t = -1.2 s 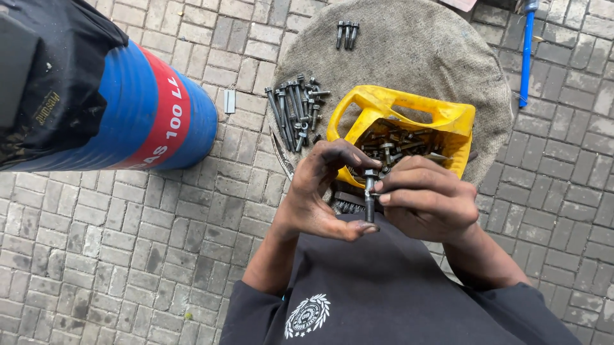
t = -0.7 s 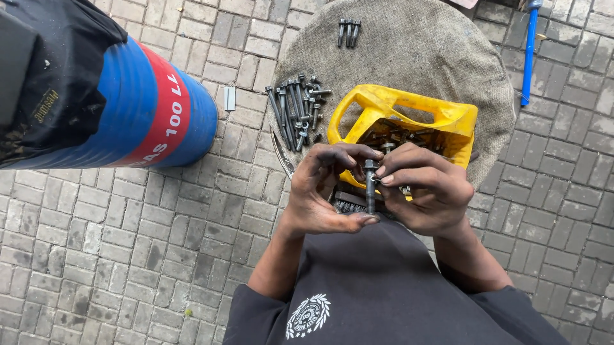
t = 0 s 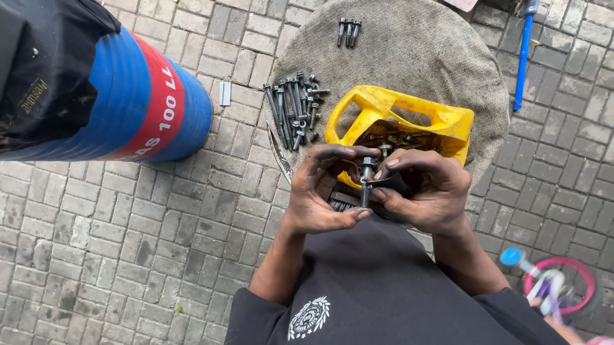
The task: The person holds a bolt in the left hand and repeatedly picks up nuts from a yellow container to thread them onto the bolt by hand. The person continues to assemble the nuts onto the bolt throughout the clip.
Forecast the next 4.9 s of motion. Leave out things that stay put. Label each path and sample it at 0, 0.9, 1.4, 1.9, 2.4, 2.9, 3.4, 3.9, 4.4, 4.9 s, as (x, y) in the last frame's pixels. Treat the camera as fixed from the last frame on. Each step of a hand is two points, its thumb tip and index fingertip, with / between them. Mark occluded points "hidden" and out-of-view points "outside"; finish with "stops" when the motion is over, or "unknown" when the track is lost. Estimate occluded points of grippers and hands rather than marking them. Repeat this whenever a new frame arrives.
steel flange bolt: (366, 182) (361, 183) (354, 189) (357, 197) (358, 203) (359, 203) stops
small dark piece of sandpaper: (390, 182) (384, 173) (372, 186) (368, 189) (369, 201) (369, 203) (370, 208) (374, 201) stops
left hand: (378, 217)/(356, 154) (374, 215)/(352, 159) (370, 219)/(341, 165) (372, 226)/(337, 182) (372, 231)/(334, 186) (372, 232)/(337, 188) (373, 233)/(342, 186) stops
right hand: (376, 191)/(392, 170) (374, 178)/(386, 155) (363, 191)/(357, 183) (370, 187)/(366, 189) (371, 197)/(364, 205) (372, 202)/(365, 211) (377, 210)/(368, 216) (378, 200)/(370, 209) (376, 198)/(371, 207) (378, 192)/(375, 201)

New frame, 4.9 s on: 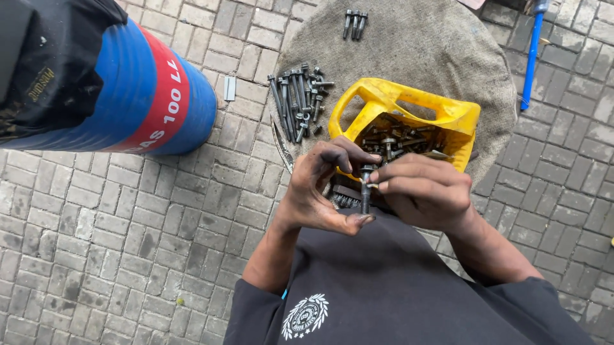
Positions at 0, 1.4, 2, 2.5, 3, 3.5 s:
steel flange bolt: (366, 190) (369, 178) (364, 186) (367, 182) (367, 189) (363, 191)
small dark piece of sandpaper: (378, 186) (380, 187) (374, 204) (375, 200) (396, 190) (370, 207)
left hand: (376, 222)/(346, 176) (373, 218)/(338, 167) (369, 224)/(332, 168) (375, 223)/(335, 173) (374, 228)/(332, 173) (370, 230)/(329, 173)
right hand: (380, 182)/(377, 190) (385, 193)/(386, 193) (378, 204)/(379, 212) (376, 199)/(382, 207) (392, 190)/(404, 193) (371, 212)/(373, 217)

